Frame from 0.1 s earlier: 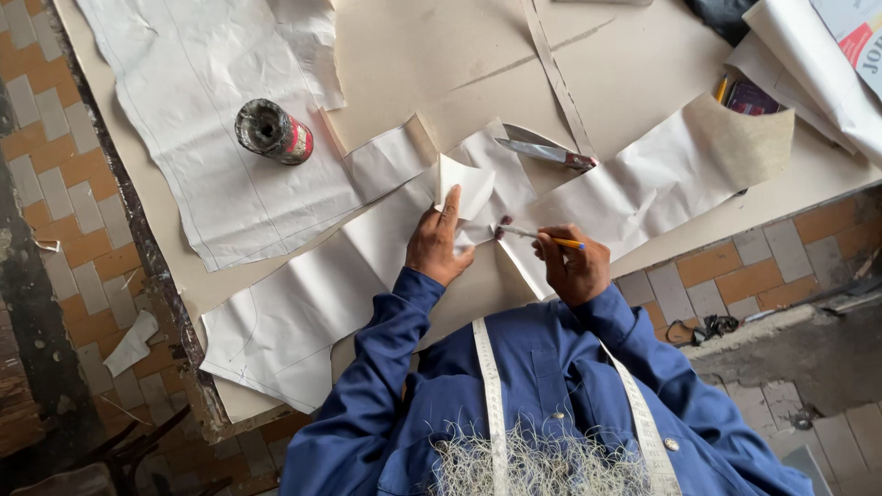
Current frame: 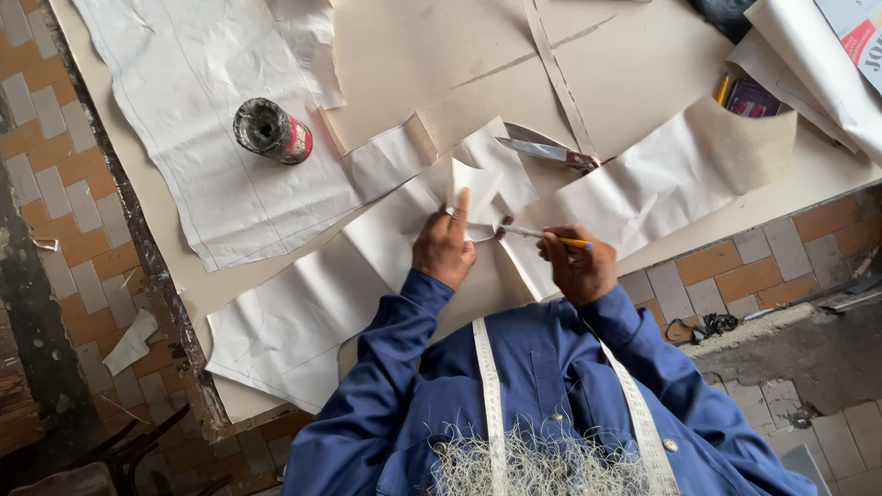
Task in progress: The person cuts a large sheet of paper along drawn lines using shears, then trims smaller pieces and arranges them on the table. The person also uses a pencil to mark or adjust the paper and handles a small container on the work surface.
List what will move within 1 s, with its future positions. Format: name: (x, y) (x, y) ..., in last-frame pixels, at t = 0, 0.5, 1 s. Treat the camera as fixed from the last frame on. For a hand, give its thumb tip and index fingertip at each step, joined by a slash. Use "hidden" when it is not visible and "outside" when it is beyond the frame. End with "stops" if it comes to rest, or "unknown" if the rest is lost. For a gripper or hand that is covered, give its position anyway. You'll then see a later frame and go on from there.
glue brush with orange handle: (546, 236) (564, 236) (575, 241)
long white paper pattern piece with folded end: (350, 276) (341, 272) (384, 262)
left hand: (470, 239)/(465, 187) (424, 231)/(414, 186) (489, 228)/(484, 182)
right hand: (553, 234)/(553, 232) (581, 232)/(579, 235) (590, 231)/(584, 240)

